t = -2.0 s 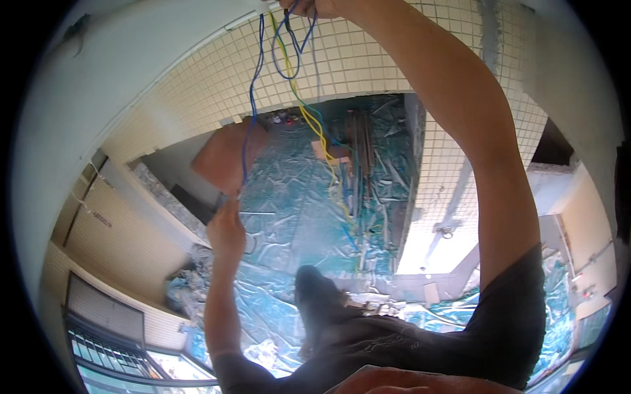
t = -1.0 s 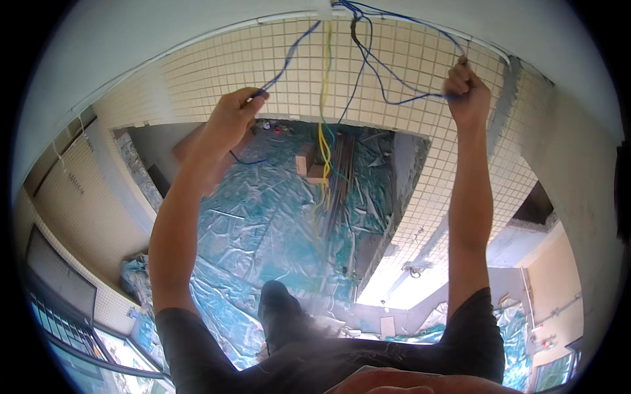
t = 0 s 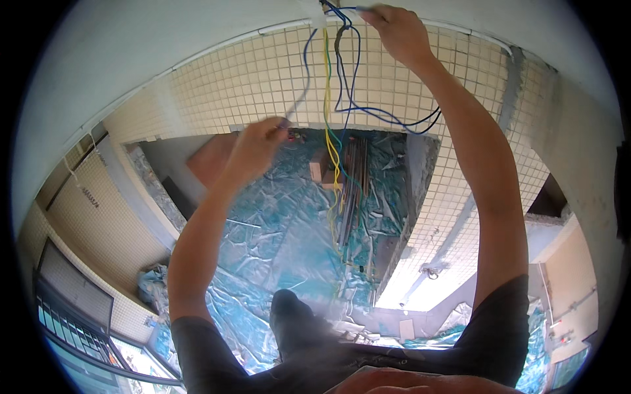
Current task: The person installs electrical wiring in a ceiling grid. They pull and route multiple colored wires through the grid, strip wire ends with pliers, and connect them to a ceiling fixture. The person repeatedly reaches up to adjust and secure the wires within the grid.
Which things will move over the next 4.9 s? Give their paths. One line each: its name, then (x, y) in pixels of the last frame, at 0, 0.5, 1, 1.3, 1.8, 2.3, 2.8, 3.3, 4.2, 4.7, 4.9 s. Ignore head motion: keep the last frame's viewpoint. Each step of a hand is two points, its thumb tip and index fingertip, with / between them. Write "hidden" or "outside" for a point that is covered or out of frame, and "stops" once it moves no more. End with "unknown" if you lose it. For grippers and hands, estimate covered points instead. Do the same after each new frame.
single blue wire: (299, 100) (293, 74) (332, 45) (320, 40) (302, 51) (310, 44) (323, 43) (313, 40) (317, 64) (306, 72) (303, 65)
taped bundle of blue wires: (351, 96) (360, 95) (382, 100) (384, 91) (369, 100) (371, 99) (372, 103) (366, 92) (360, 90) (333, 124) (339, 119)
left hand: (283, 129)/(286, 124) (293, 82)/(298, 81) (336, 58)/(335, 88) (322, 49)/(334, 58) (306, 64)/(298, 57) (321, 58)/(314, 57) (325, 51)/(329, 52) (324, 43)/(321, 43) (320, 85)/(323, 79) (302, 91)/(306, 83) (300, 82)/(303, 77)
right hand: (366, 15)/(372, 17) (428, 26)/(429, 32) (449, 27)/(452, 26) (463, 53)/(466, 46) (448, 40)/(450, 36) (453, 48)/(453, 42) (446, 33)/(446, 30) (481, 59)/(481, 59) (399, 71)/(417, 47) (355, 17)/(360, 19) (364, 17)/(372, 23)

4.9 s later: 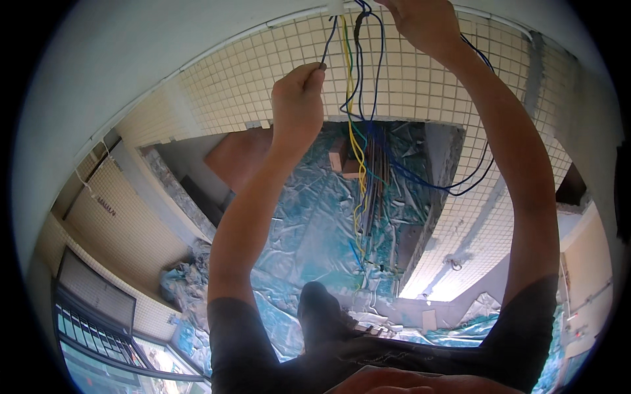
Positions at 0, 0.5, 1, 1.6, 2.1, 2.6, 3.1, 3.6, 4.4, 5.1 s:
single blue wire: (324, 55) (347, 38) (335, 34) hidden hidden hidden hidden hidden hidden hidden
taped bundle of blue wires: (367, 113) (371, 116) (369, 127) (367, 123) (361, 89) (369, 95) (381, 100) (366, 115) (371, 97) (372, 106)
bundle of yellow and green wires: (357, 150) (357, 150) (357, 150) (362, 136) (359, 138) (355, 155) (315, 144) (339, 169) (352, 149) (348, 158)
left hand: (322, 74)/(325, 68) (345, 56)/(343, 58) (353, 52)/(349, 59) (342, 30)/(347, 36) (367, 40)/(359, 37) (359, 94)/(360, 103) (329, 176)/(326, 177) (354, 195)/(348, 197) (356, 189)/(350, 191) (369, 198)/(355, 194)
right hand: (388, 1)/(396, 7) (392, 0)/outside (393, 9)/(406, 13) (461, 20)/(463, 14) (488, 216)/(495, 218) (360, 20)/(365, 13) (347, 13)/(352, 15) (346, 25)/(341, 22) (358, 23)/(353, 27) (361, 20)/(355, 18)

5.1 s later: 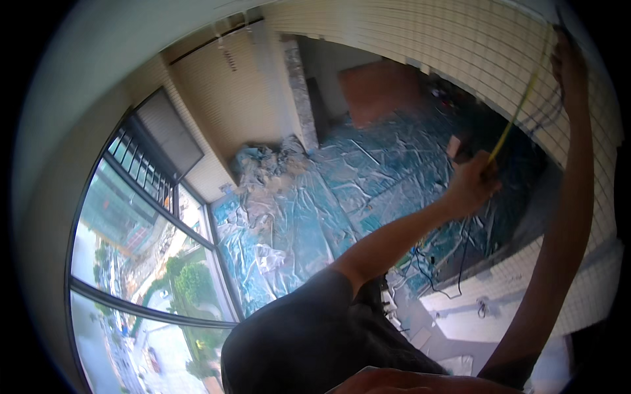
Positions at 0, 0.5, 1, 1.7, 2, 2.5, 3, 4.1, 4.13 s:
taped bundle of blue wires: (544, 113) (552, 118) (540, 116) (580, 152) (600, 180) (598, 177) (594, 152) stops
bundle of yellow and green wires: (501, 141) (510, 143) (478, 136) (430, 86) (405, 59) (439, 73) (543, 139) stops
left hand: (500, 185)/(493, 173) (502, 180)/(494, 172) (489, 182)/(486, 167) (392, 151)/(390, 149) (334, 118)/(334, 113) (394, 138)/(390, 139) (491, 80)/(489, 74) (546, 50)/(551, 34) (548, 49)/(553, 33)
right hand: (564, 40)/(558, 35) (566, 36)/(556, 32) (560, 37)/(557, 30) (571, 179)/(568, 175) (600, 232)/(603, 219) (549, 250)/(555, 233) (573, 164)/(576, 138) (572, 67)/(576, 56) (571, 61)/(576, 51)

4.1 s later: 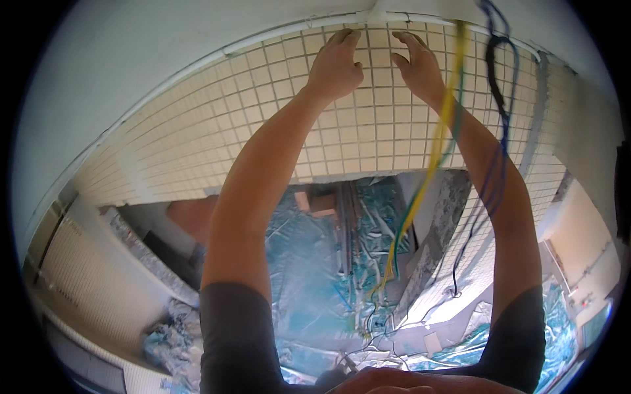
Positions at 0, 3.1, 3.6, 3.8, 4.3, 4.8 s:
left hand: (356, 63)/(355, 33) (353, 57)/(353, 46) (358, 62)/(357, 53) stops
right hand: (395, 52)/(396, 32) (437, 319)/(439, 313) (448, 137)/(450, 110) (406, 70)/(394, 39) (394, 49)/(375, 17) (384, 44)/(383, 16)

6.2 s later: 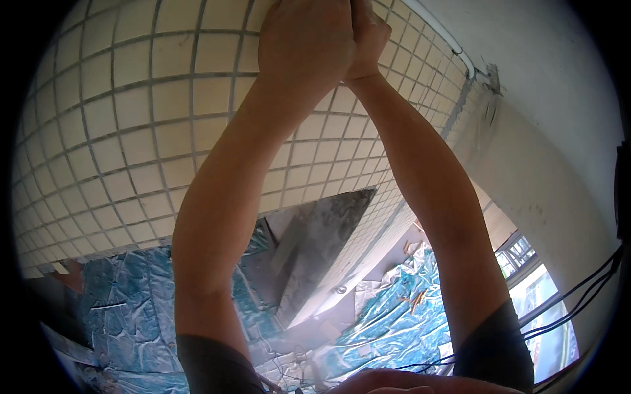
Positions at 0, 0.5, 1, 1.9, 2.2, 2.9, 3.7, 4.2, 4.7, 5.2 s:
left hand: (358, 9)/outside (362, 9)/outside outside (365, 7)/outside (347, 1)/outside outside outside outside outside outside
right hand: (321, 3)/outside (320, 2)/outside outside outside outside outside outside outside outside outside

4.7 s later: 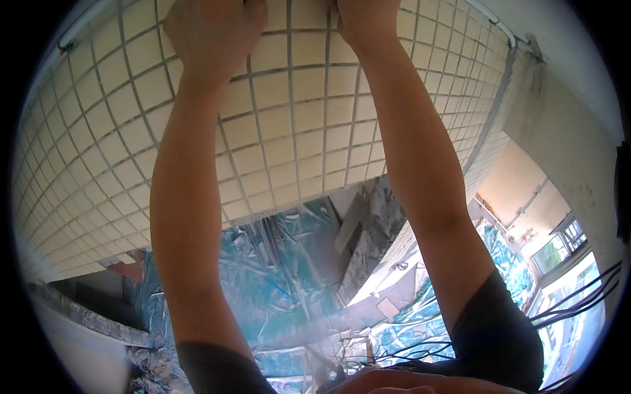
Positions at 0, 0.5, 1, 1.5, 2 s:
taped bundle of blue wires: (562, 308) (562, 308) hidden (595, 299) (492, 231)
bundle of yellow and green wires: hidden hidden hidden (449, 383) outside

